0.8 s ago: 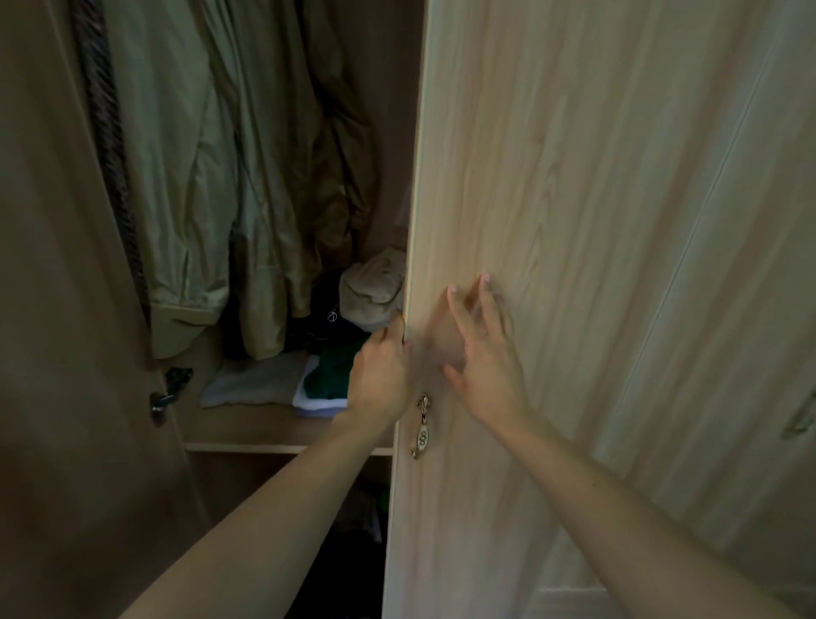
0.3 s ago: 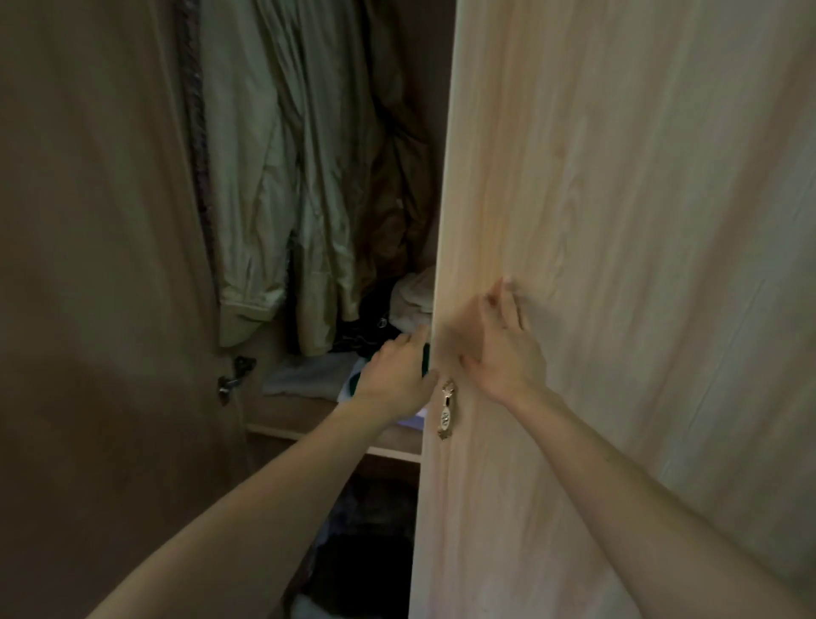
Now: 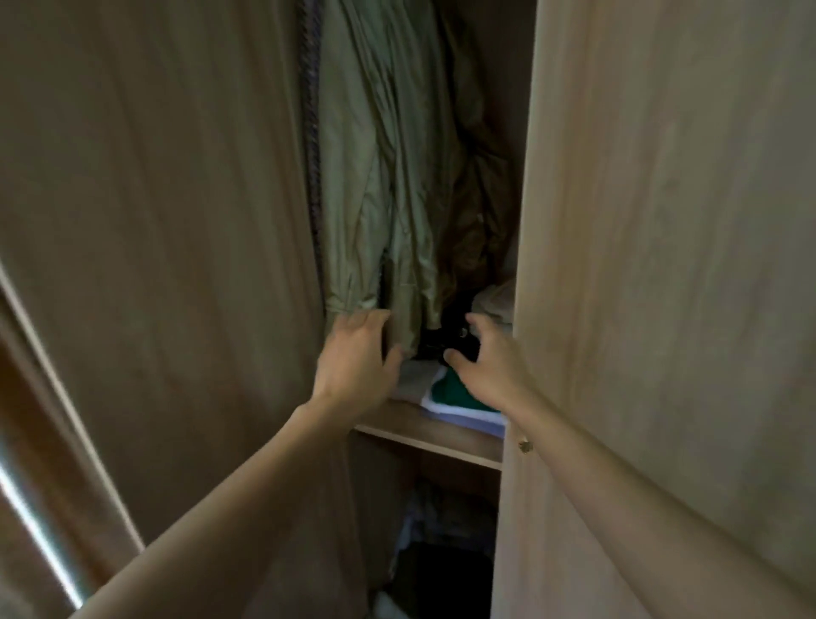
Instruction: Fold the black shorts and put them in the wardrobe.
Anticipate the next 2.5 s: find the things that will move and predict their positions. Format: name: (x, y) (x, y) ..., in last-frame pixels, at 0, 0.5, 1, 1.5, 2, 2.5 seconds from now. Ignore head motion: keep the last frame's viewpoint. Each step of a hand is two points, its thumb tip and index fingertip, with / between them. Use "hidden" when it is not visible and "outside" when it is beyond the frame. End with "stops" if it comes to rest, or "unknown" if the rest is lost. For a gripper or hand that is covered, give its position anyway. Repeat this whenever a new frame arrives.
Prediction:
light wooden wardrobe door with metal handle: (179, 294) (126, 273) (125, 342) (338, 304) (391, 269) (391, 254)
left hand: (397, 345)/(386, 312) (74, 325)/outside (60, 315)/(81, 302) (392, 361)/(411, 312) (477, 345)/(479, 291) (495, 332)/(491, 282)
right hand: (445, 348)/(467, 312) (163, 383)/(213, 330) (84, 403)/(146, 343) (419, 357)/(421, 318) (493, 322)/(545, 264) (502, 315)/(568, 259)

